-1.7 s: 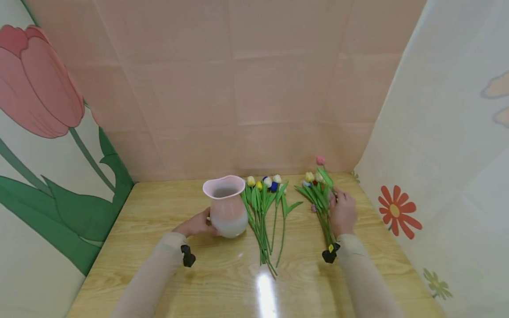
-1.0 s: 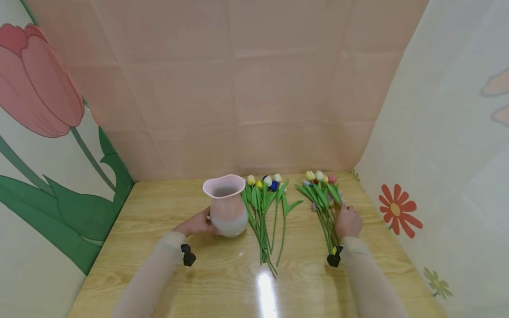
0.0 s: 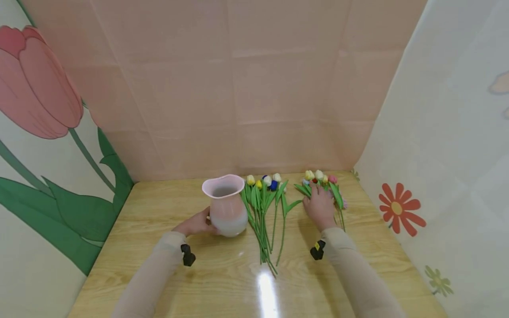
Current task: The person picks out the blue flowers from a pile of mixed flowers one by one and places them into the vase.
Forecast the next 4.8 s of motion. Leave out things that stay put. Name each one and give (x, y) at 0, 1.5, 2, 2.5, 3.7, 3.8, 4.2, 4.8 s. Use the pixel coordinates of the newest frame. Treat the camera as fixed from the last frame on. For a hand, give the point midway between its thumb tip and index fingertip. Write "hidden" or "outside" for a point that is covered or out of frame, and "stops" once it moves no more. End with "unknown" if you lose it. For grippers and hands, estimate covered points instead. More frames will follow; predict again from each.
white tulip: (285, 209) (291, 208) (302, 197) (327, 183) (336, 201) stops
right hand: (322, 189) (307, 213) (316, 203) (341, 190) (347, 208) (346, 207) (330, 194) (300, 202)

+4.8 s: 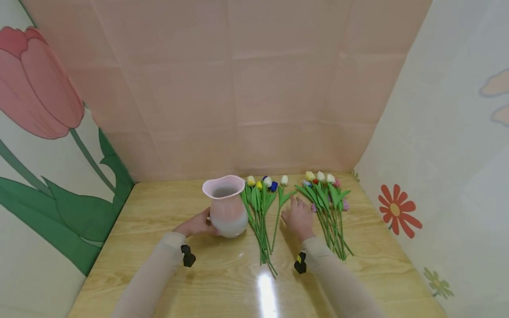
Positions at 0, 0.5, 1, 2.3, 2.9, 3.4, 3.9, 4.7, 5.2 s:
white tulip: (279, 208) (279, 208) (286, 206) (309, 183) (332, 192) (334, 198) stops
right hand: (301, 203) (295, 214) (299, 214) (326, 193) (347, 197) (346, 209) (334, 195) (273, 223) (275, 226)

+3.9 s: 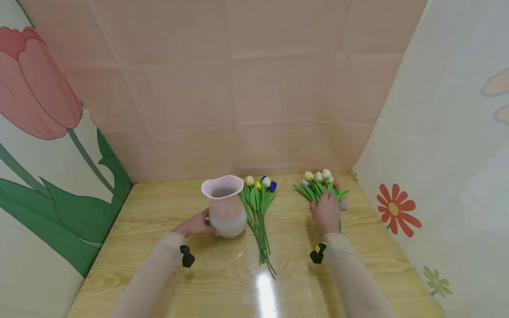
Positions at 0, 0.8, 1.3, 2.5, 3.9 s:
white tulip: (262, 209) (262, 209) (262, 210) (281, 187) (310, 202)
right hand: (333, 194) (272, 223) (274, 226) (293, 198) (323, 211)

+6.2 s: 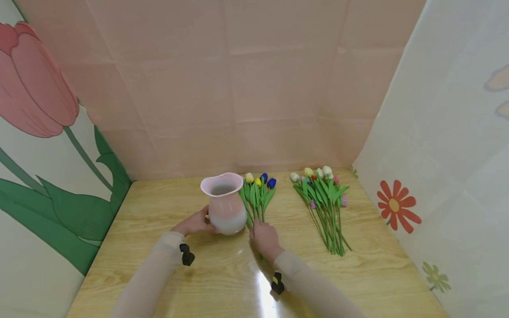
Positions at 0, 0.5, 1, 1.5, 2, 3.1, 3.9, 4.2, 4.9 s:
pale pinkish-white tulip: (252, 215) (257, 207) (287, 184) (308, 185) (313, 190) (307, 192) (311, 196) stops
right hand: (267, 230) (274, 213) (302, 191) (321, 190) (326, 196) (319, 194) (270, 215) (268, 220) (272, 204)

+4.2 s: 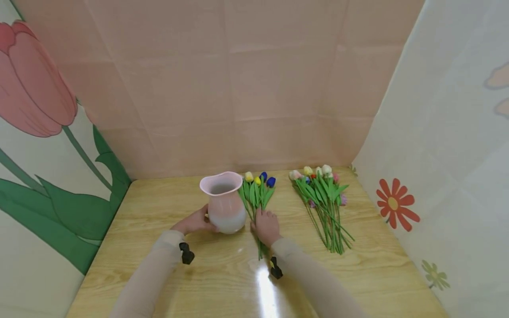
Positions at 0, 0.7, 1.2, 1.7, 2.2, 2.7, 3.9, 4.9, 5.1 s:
pale yellow tulip: (255, 205) (255, 198) (269, 170) (303, 166) (318, 185) (314, 191) stops
right hand: (268, 219) (272, 203) (291, 182) (321, 179) (333, 194) (333, 204) (277, 215) (275, 219) (278, 212)

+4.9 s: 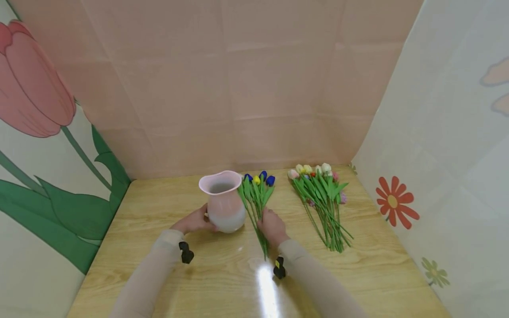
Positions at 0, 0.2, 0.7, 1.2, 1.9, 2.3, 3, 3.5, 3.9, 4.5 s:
bright yellow tulip: (261, 205) (263, 203) (273, 179) (308, 172) (322, 190) stops
right hand: (275, 217) (278, 211) (291, 192) (322, 185) (332, 200) (330, 202) (302, 195) (280, 208) (275, 216) (286, 205)

